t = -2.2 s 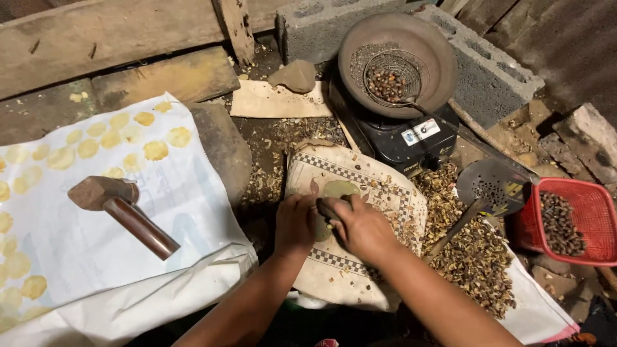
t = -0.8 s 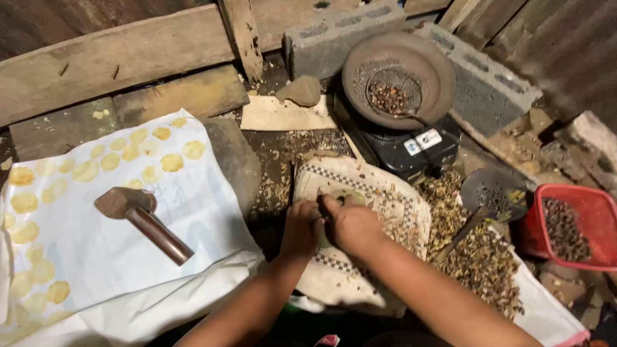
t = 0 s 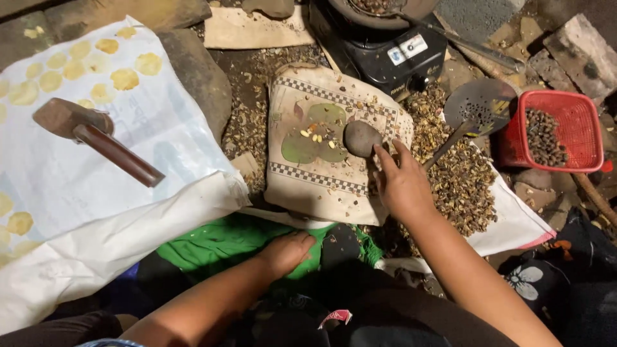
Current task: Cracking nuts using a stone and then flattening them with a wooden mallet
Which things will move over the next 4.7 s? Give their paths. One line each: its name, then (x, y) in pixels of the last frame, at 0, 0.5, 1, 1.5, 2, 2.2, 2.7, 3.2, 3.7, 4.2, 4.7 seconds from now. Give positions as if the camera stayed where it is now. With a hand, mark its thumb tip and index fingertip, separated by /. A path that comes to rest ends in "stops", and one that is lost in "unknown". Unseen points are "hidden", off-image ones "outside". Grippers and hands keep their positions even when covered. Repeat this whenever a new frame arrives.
brown wooden-handled mallet: (92, 135) (92, 135) (92, 135) (92, 135) (92, 135) (92, 135) (92, 135) (92, 135) (92, 135) (87, 126) (98, 109)
handful of pale nut kernels: (314, 136) (314, 136) (314, 136) (314, 136) (314, 136) (314, 136) (272, 109) (212, 70) (117, 10) hidden hidden
left hand: (310, 257)/(309, 245) (311, 274)/(323, 258) (318, 272)/(315, 272) (308, 211)/(310, 216) (310, 137)/(309, 134) (296, 123)/(298, 120) (289, 115)/(286, 127) (294, 133)/(300, 127) outside (42, 117)/(44, 109) (22, 103)/(20, 96)
right hand: (377, 173)/(376, 145) (386, 175)/(386, 164) (387, 183)/(387, 181) (332, 142)/(333, 141) (387, 152)/(386, 151) (378, 162)/(381, 155) (326, 136)/(324, 133) (313, 154)/(313, 141) (197, 32)/(198, 23) (90, 138)/(105, 130) (91, 120)/(108, 103)

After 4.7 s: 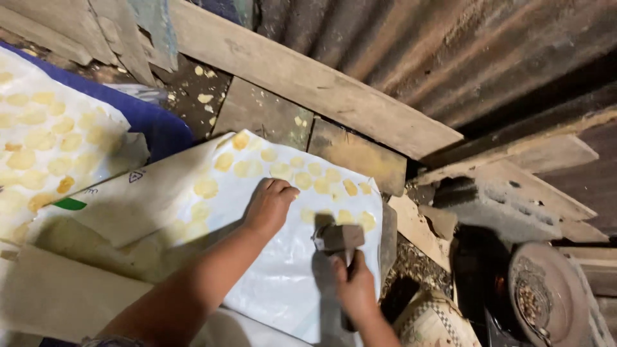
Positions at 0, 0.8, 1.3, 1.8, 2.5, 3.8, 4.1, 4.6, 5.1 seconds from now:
brown wooden-handled mallet: (343, 253) (338, 187) (365, 180) (315, 184) (295, 204) (277, 184) (284, 188) (273, 194) (273, 196)
left hand: (293, 197)/(296, 193) (275, 198)/(276, 192) (276, 195)/(279, 179) (262, 207)/(259, 196) (258, 199)/(254, 200) (242, 199)/(242, 186) (233, 198)/(235, 189) (219, 208)/(217, 195) (222, 210)/(221, 203)
right hand: (336, 259)/(347, 249) (322, 196)/(338, 200) (336, 187)/(342, 200) (299, 195)/(315, 201) (286, 211)/(303, 215) (277, 186)/(286, 184) (271, 190)/(285, 198) (260, 201)/(279, 202) (257, 206)/(276, 209)

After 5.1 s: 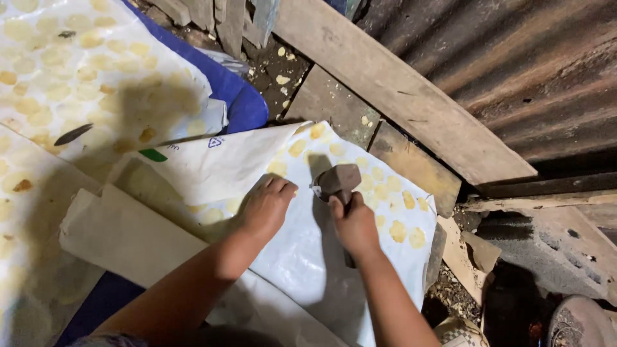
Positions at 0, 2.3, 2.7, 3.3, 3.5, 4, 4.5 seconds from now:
brown wooden-handled mallet: (340, 193) (317, 235) stops
right hand: (333, 201)/(347, 208) (575, 346)/outside outside outside outside outside outside

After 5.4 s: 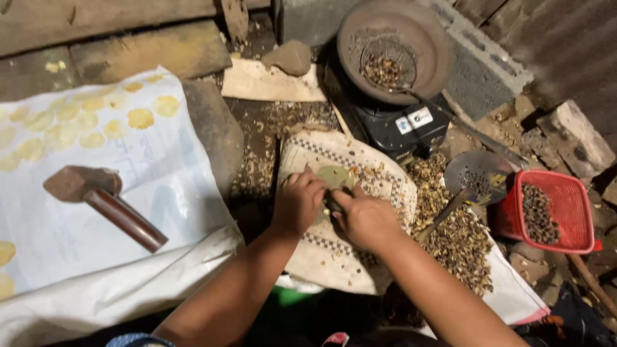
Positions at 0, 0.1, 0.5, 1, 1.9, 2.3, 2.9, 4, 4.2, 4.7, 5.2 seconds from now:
round grey stone: (338, 200) (350, 191) (338, 185) (346, 186) (346, 179) (338, 178) (325, 191) (337, 178) (337, 177) (335, 186) (362, 187)
left hand: (321, 193)/(325, 188) (328, 196)/(327, 190) (317, 195)/(319, 187) (328, 196)/(327, 188) (326, 196)/(322, 186) (317, 191)/(314, 189) (311, 193)/(312, 185) (310, 188)/(310, 176) (314, 184)/(312, 173) (315, 180)/(317, 174) (328, 197)/(323, 183)
right hand: (336, 217)/(335, 197) (348, 201)/(354, 182) (339, 195)/(345, 173) (346, 195)/(357, 177) (345, 188)/(354, 169) (337, 186)/(346, 169) (327, 205)/(327, 184) (334, 185)/(345, 172) (332, 184)/(344, 171) (338, 195)/(344, 174) (359, 195)/(368, 178)

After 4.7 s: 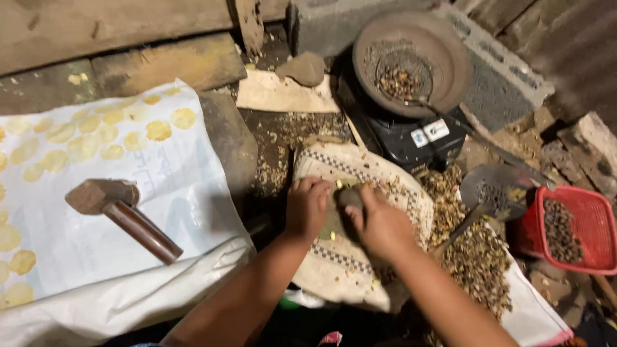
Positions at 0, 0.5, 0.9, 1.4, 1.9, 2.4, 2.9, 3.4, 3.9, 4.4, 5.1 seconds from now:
round grey stone: (349, 200) (376, 201) (333, 197) (355, 190) (365, 193) (349, 196) (354, 192) (386, 206) (392, 205) stops
left hand: (328, 193)/(330, 187) (341, 210)/(336, 196) (286, 199)/(285, 184) (313, 216)/(301, 220) (341, 193)/(341, 188) (331, 203)/(332, 183) (341, 211)/(341, 188) (322, 207)/(328, 189) (346, 207)/(351, 205) (331, 190)/(328, 193) (337, 219)/(320, 230)
right hand: (352, 210)/(358, 188) (373, 210)/(382, 192) (334, 211)/(339, 187) (352, 195)/(360, 181) (365, 202)/(377, 188) (352, 210)/(355, 189) (356, 204)/(363, 187) (400, 237)/(404, 220) (376, 250)/(377, 248) (360, 236)/(360, 221) (348, 190)/(347, 185)

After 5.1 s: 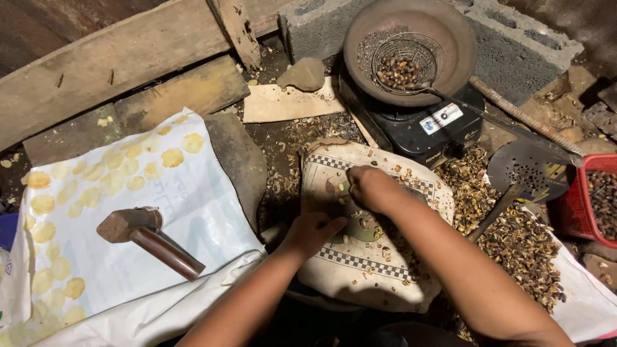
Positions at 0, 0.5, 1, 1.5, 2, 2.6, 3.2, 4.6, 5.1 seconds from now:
brown wooden-handled mallet: (146, 236) (146, 236) (146, 236) (146, 236) (128, 239) (178, 166) (170, 173) (153, 183) (154, 201)
handful of pale nut kernels: hidden hidden (311, 222) (301, 203) (19, 228) hidden hidden hidden hidden
left hand: (344, 222)/(331, 234) (348, 233)/(350, 231) (309, 200)/(313, 205) (302, 187)/(310, 189) outside/(7, 210) (139, 189)/(135, 188) (113, 208)/(108, 207) (116, 213)/(109, 212) (96, 227)/(88, 220)
right hand: (354, 191)/(354, 185) (340, 188)/(340, 184) (333, 207)/(334, 196) (349, 181)/(349, 170) (114, 258)/(124, 240) (147, 182)/(164, 181) (134, 187)/(165, 175) (122, 199)/(147, 192) (124, 220)/(149, 202)

